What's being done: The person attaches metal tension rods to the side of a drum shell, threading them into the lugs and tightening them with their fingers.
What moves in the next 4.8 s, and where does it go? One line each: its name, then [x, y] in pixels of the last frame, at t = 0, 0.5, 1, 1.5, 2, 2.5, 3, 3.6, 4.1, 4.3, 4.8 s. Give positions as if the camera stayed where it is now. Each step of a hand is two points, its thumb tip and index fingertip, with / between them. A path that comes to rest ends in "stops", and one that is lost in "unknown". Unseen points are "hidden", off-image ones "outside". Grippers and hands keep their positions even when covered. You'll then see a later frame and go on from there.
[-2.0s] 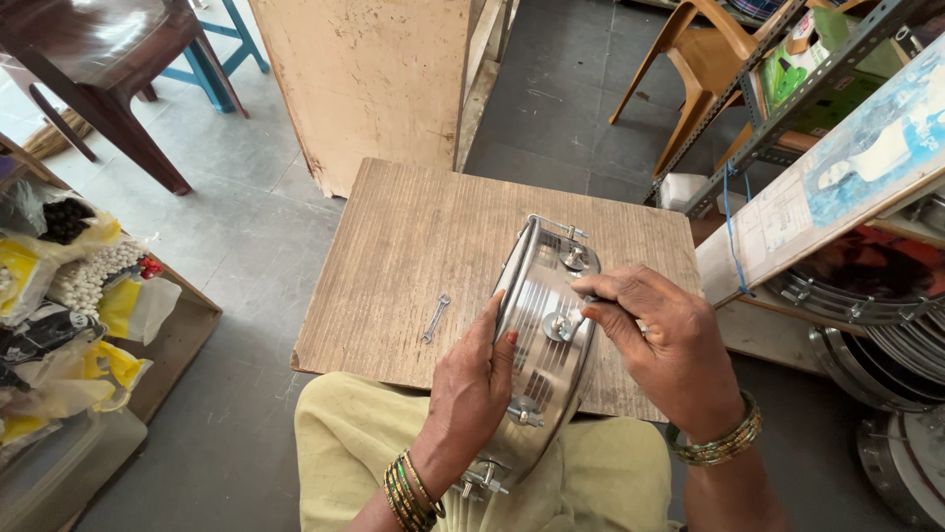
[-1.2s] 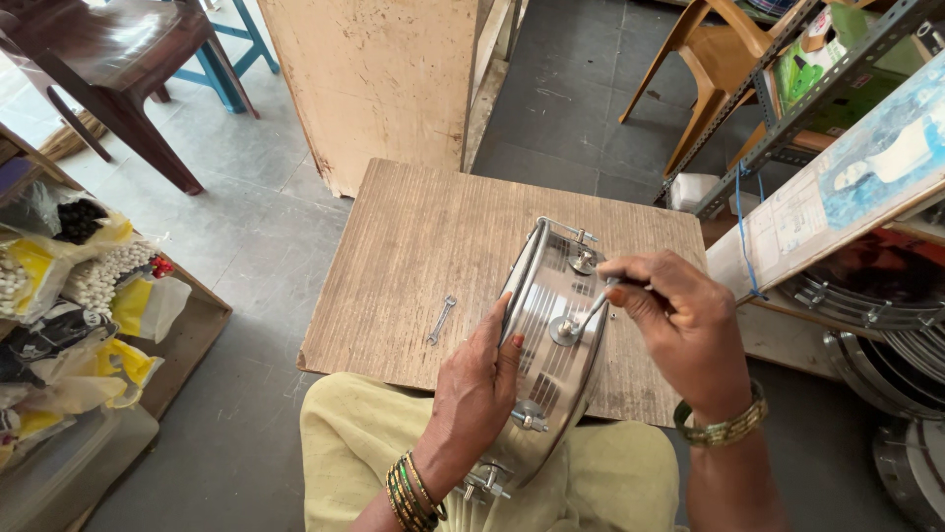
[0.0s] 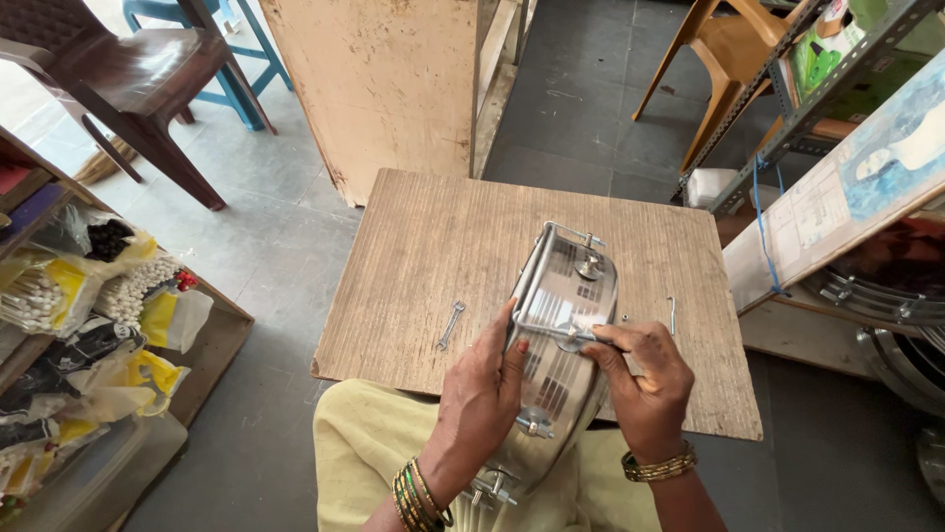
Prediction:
hooked metal tension rod: [552, 331] [548, 324] [550, 324] [549, 321] [553, 321] [536, 316] [539, 316] [541, 318] [548, 322] stops
left hand: [521, 344]/[511, 296] [527, 346]/[502, 298] [519, 344]/[503, 296] [523, 345]/[507, 297] [524, 346]/[509, 299] [508, 338]/[488, 301] [509, 339]/[491, 301] [516, 345]/[497, 306] stops
right hand: [584, 349]/[599, 328] [582, 346]/[596, 333] [584, 355]/[599, 333] [585, 351]/[597, 333] [587, 342]/[600, 334] [574, 322]/[582, 319] [588, 289]/[620, 244] [584, 311]/[634, 252] [597, 309]/[621, 263] [583, 326]/[584, 321] [591, 337]/[593, 321]

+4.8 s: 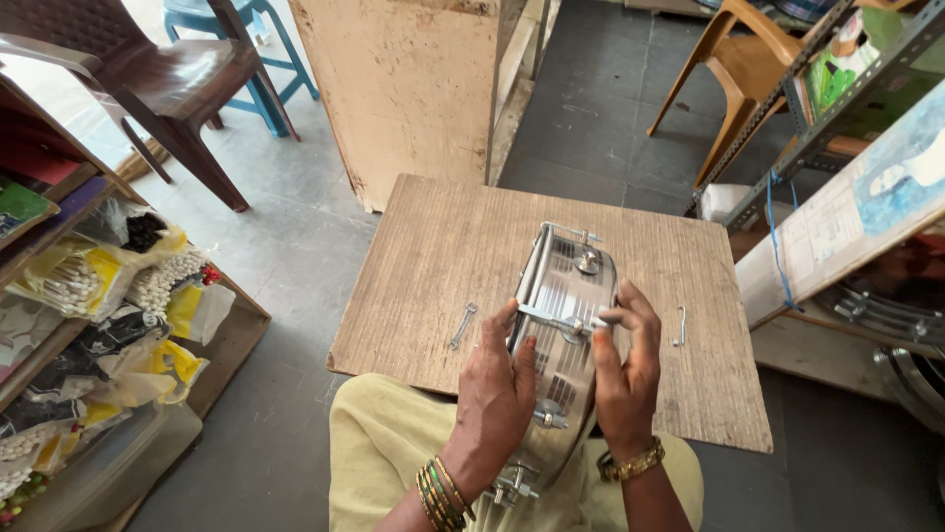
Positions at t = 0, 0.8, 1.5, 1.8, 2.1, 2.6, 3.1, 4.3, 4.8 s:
steel drum: [560, 361] [556, 358] [553, 358] [554, 361] [554, 364] [554, 363] [555, 363] [533, 384] [516, 372]
hooked metal tension rod: [555, 321] [553, 318] [551, 313] [548, 317] [549, 319] [548, 316] [549, 313] [538, 351] [502, 352]
left hand: [528, 339]/[508, 301] [527, 340]/[509, 300] [526, 338]/[508, 296] [527, 342]/[508, 302] [525, 341]/[507, 301] [527, 338]/[509, 299] [528, 339]/[511, 299] [520, 285]/[513, 293] [482, 288]/[478, 285]
right hand: [597, 333]/[600, 319] [584, 327]/[587, 321] [581, 320]/[589, 317] [578, 329]/[589, 320] [575, 331]/[588, 319] [575, 333]/[585, 319] [579, 324]/[586, 318] [567, 354]/[567, 339] [566, 392]/[541, 400]

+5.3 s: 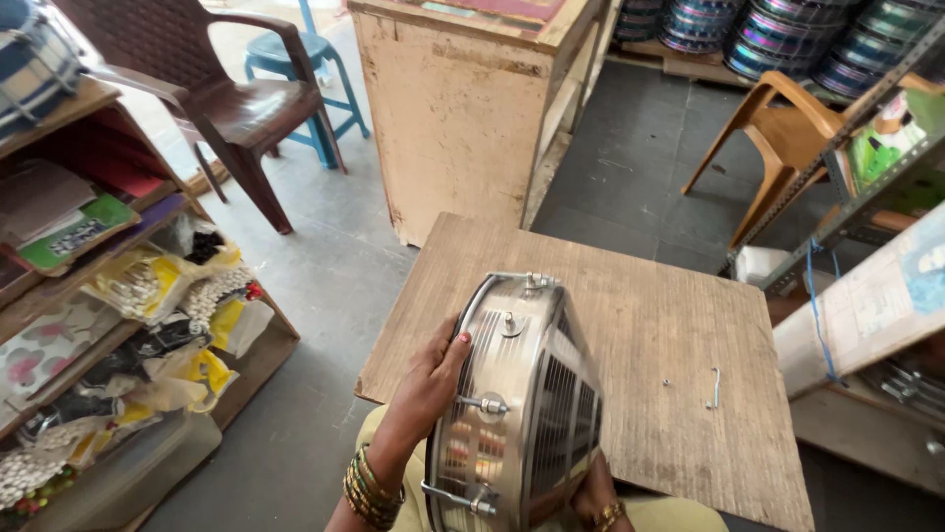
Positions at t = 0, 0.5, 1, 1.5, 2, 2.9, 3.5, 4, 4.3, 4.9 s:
steel drum: [514, 402] [539, 395] [545, 382] [478, 362] [464, 363] [558, 369] [572, 387] [552, 390] stops
hooked metal tension rod: [480, 403] [527, 442] [500, 443] [394, 398] [382, 379] [536, 385] [561, 432] [560, 440] stops
hooked metal tension rod: [716, 389] [716, 389] [716, 389] [708, 374] [739, 411] [739, 403] [594, 304] [545, 319] [537, 331] [554, 347]
left hand: [464, 336]/[466, 314] [507, 368]/[502, 334] [488, 361]/[482, 335] [394, 326]/[403, 309] [373, 335]/[390, 331] [524, 325]/[520, 291] [559, 364]/[554, 315] [563, 373]/[557, 323] [566, 377]/[561, 328] [564, 374]/[558, 317]
right hand: [585, 429]/[560, 430] [605, 404]/[587, 405] [725, 423]/[728, 422] [705, 399]/[711, 398] [723, 426]/[738, 423] [733, 433]/[760, 370] [619, 328]/[620, 265] [586, 350]/[563, 298] [594, 359]/[568, 307] [607, 357]/[610, 331]

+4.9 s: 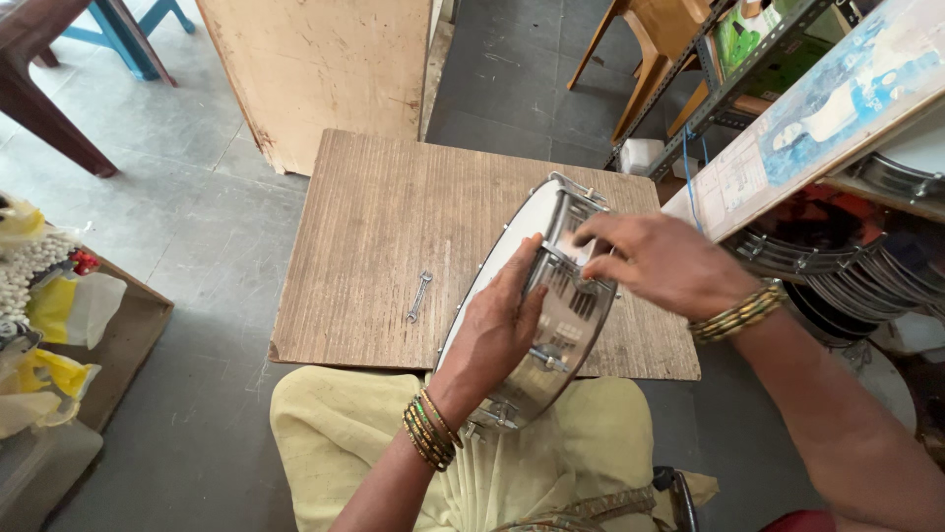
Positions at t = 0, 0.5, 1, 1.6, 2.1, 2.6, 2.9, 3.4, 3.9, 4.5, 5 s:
steel drum: [532, 307] [544, 298] [538, 288] [543, 300] [550, 285] [546, 298] stops
hooked metal tension rod: [546, 358] [522, 340] [523, 339] [532, 336] [548, 326] [549, 335] [552, 337] [552, 338] [549, 343] [546, 352] [542, 353]
hooked metal tension rod: [563, 259] [527, 249] [511, 250] [522, 249] [540, 234] [540, 244] [542, 245] [543, 246] [536, 254] [533, 261] [529, 261]
small metal nut: [607, 282] [607, 282] [607, 282] [604, 268] [600, 252] [581, 245] [578, 248] [577, 248] hidden hidden hidden
left hand: [542, 288]/[531, 229] [499, 269]/[486, 226] [495, 268]/[474, 232] [503, 270]/[483, 230] [517, 259]/[493, 219] [516, 268]/[489, 223] [521, 272]/[492, 230] [521, 273]/[493, 229] [519, 280]/[496, 238] stops
right hand: [584, 264]/[580, 237] [660, 266]/[663, 261] [613, 301]/[608, 290] [586, 313]/[584, 312] [612, 256]/[609, 243] [586, 251]/[588, 238] [584, 251]/[585, 238] [588, 240]/[582, 241] [579, 258]/[591, 247] [583, 267]/[595, 259] [579, 263]/[584, 263]

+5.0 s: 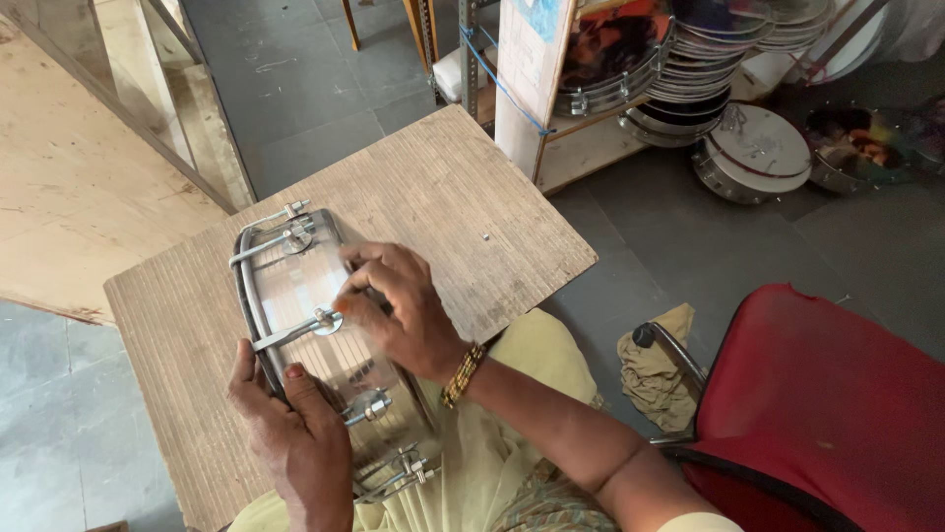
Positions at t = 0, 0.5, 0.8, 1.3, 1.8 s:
hooked metal tension rod: [295, 332] [307, 321] [314, 317] stops
left hand: [295, 369]/[245, 344] [303, 361]/[255, 338] [304, 360]/[258, 333] [308, 361]/[257, 330] [311, 357]/[258, 325]
right hand: [333, 308]/[353, 294] [335, 265]/[356, 204] [343, 262]/[370, 195] [356, 259]/[373, 190] [358, 276]/[381, 199]

